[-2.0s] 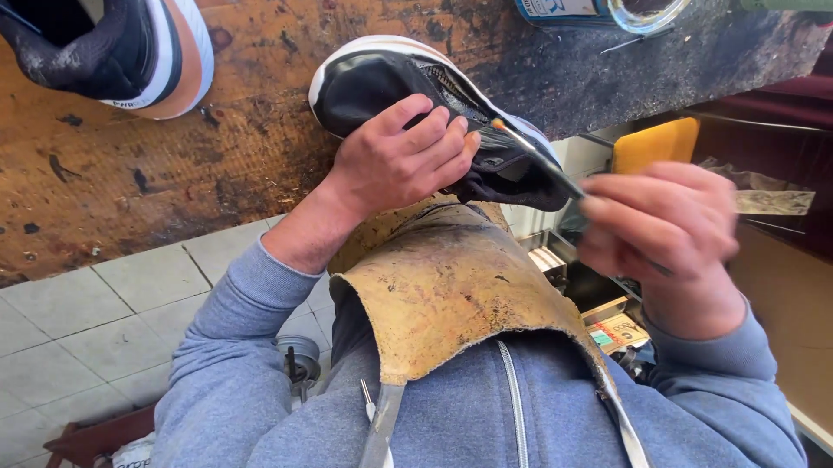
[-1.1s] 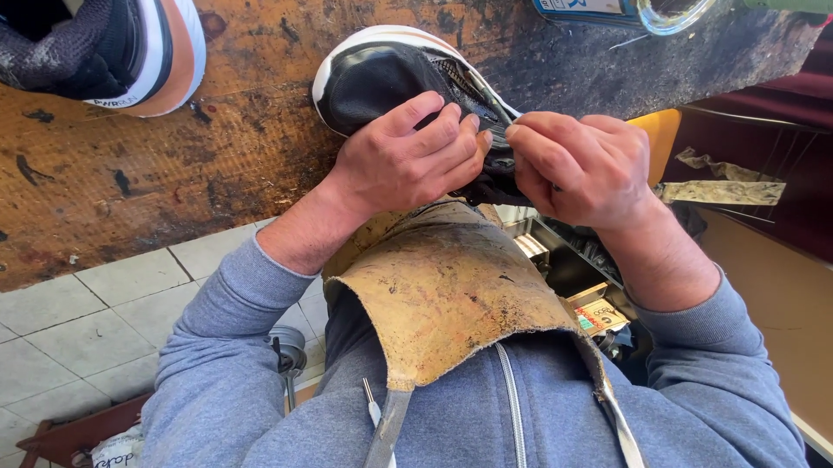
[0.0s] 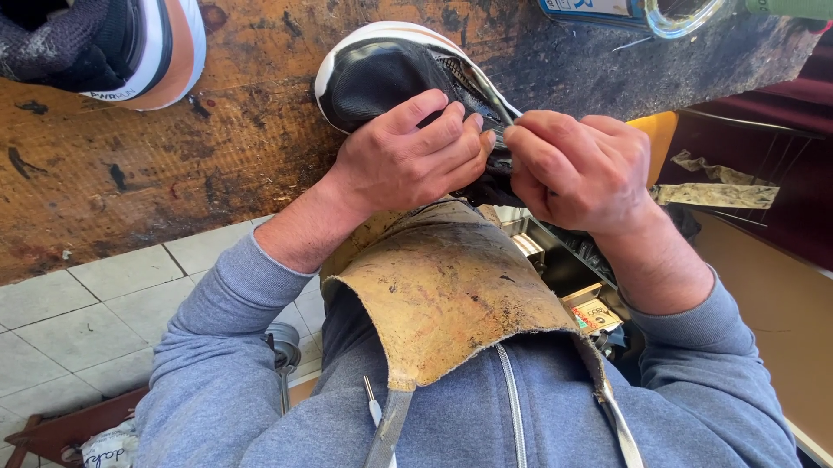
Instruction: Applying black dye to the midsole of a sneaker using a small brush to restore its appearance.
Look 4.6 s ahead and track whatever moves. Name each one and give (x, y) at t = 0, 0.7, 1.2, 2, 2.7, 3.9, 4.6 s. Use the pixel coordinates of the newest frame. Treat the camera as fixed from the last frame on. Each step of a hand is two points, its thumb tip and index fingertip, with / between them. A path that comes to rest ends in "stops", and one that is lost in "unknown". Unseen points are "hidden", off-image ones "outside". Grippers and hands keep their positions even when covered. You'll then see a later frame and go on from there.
small dark-handled paintbrush: (510, 122) (526, 137) (533, 130) (540, 122) (527, 113) (533, 136) (535, 131)
right hand: (526, 144)/(509, 136) (540, 150)/(526, 142) (547, 142)/(538, 136) (552, 131)/(541, 126) (541, 122)/(529, 114) (547, 150)/(536, 141) (546, 138)/(537, 134)

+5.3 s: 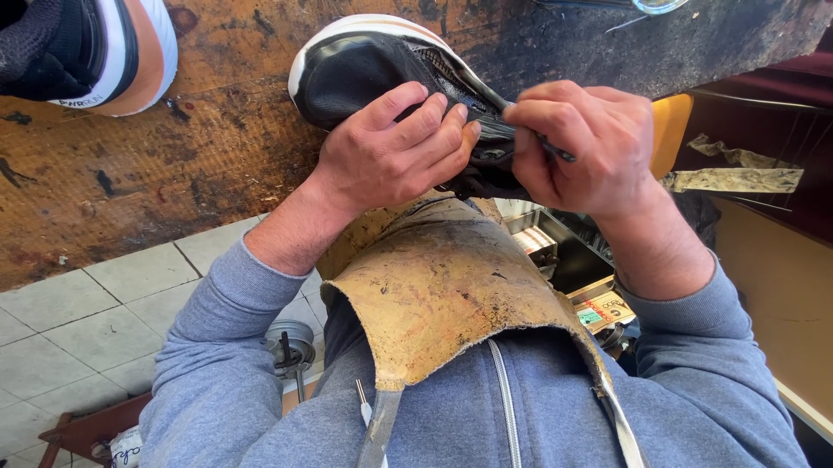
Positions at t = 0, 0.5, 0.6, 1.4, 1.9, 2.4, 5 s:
black sneaker with white sole: (426, 101) (430, 103) (430, 105) (444, 111) (453, 111) (463, 117) (451, 116)
small dark-handled paintbrush: (513, 113) (537, 134) (522, 135) (543, 134) (570, 132) (660, 125) (609, 103)
left hand: (469, 139)/(474, 127) (466, 144)/(475, 127) (466, 145)/(475, 128) (471, 140)/(482, 131) (471, 140)/(485, 131) (472, 136)/(489, 126) (494, 233)/(467, 143)
right hand: (525, 121)/(514, 115) (547, 149)/(540, 141) (534, 149)/(525, 141) (558, 144)/(550, 142) (581, 138)/(571, 138) (687, 121)/(661, 122) (638, 93)/(622, 103)

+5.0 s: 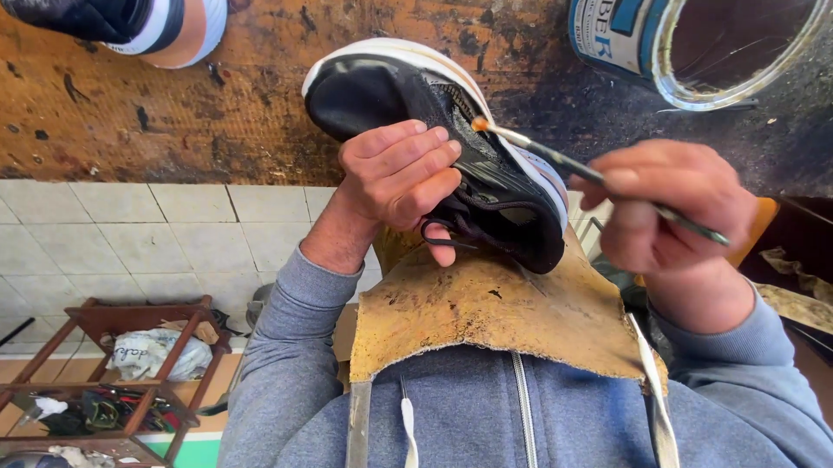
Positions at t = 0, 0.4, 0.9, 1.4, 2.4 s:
small dark-handled paintbrush: (599, 179) (524, 117) (511, 118) (517, 119) (499, 114)
right hand: (631, 179)/(610, 184) (542, 117)/(526, 115) (523, 117)/(509, 119) (532, 116)/(511, 124) (510, 122)/(496, 117)

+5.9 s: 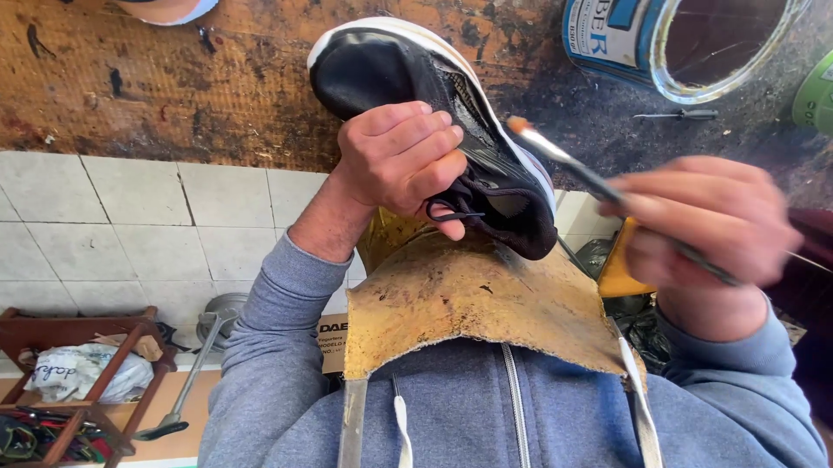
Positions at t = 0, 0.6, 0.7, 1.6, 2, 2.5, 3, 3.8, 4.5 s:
small dark-handled paintbrush: (618, 199) (518, 111) (514, 107) (503, 113) (506, 118) (499, 113) (502, 107) (506, 102) (510, 106)
right hand: (649, 209)/(640, 201) (528, 118)/(518, 107) (527, 115)/(516, 104) (508, 112)/(501, 107) (512, 125)/(499, 115) (511, 123)/(493, 110) (513, 122)/(491, 104) (511, 113)/(496, 98) (513, 117)/(500, 103)

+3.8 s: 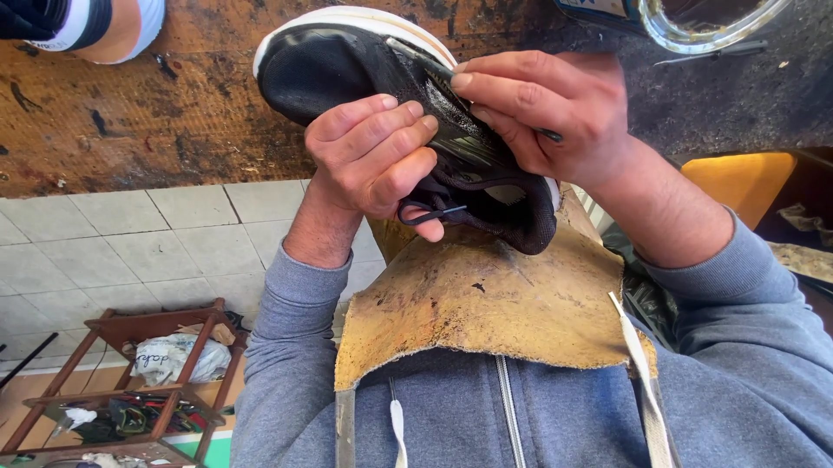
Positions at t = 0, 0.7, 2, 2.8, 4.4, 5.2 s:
black sneaker with white sole: (414, 122) (417, 123) (418, 122) (420, 125) (440, 129) (403, 137)
small dark-handled paintbrush: (471, 88) (476, 93) (485, 101) (481, 105) hidden hidden

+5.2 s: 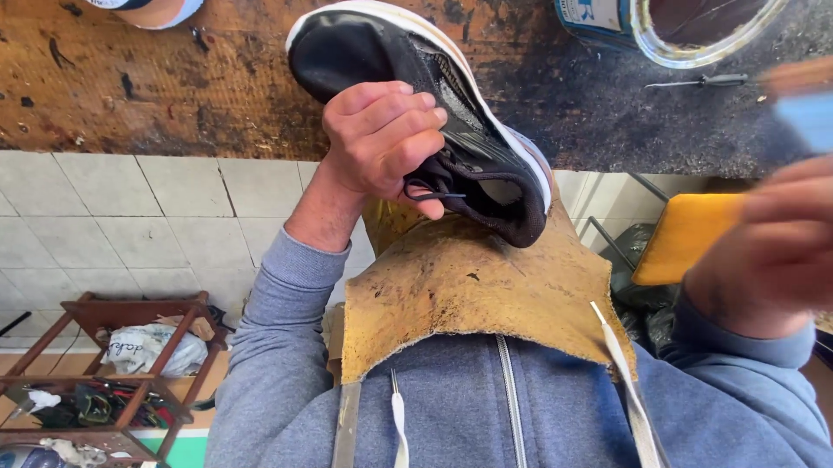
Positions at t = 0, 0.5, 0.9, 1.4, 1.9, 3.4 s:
small dark-handled paintbrush: hidden (518, 89) (502, 80) (499, 89) (500, 100) (500, 99)
right hand: (813, 201)/(772, 205) (534, 89)/(515, 87) (512, 84)/(497, 77) (506, 91)/(489, 85) (498, 104)/(492, 90) (498, 102)/(490, 90)

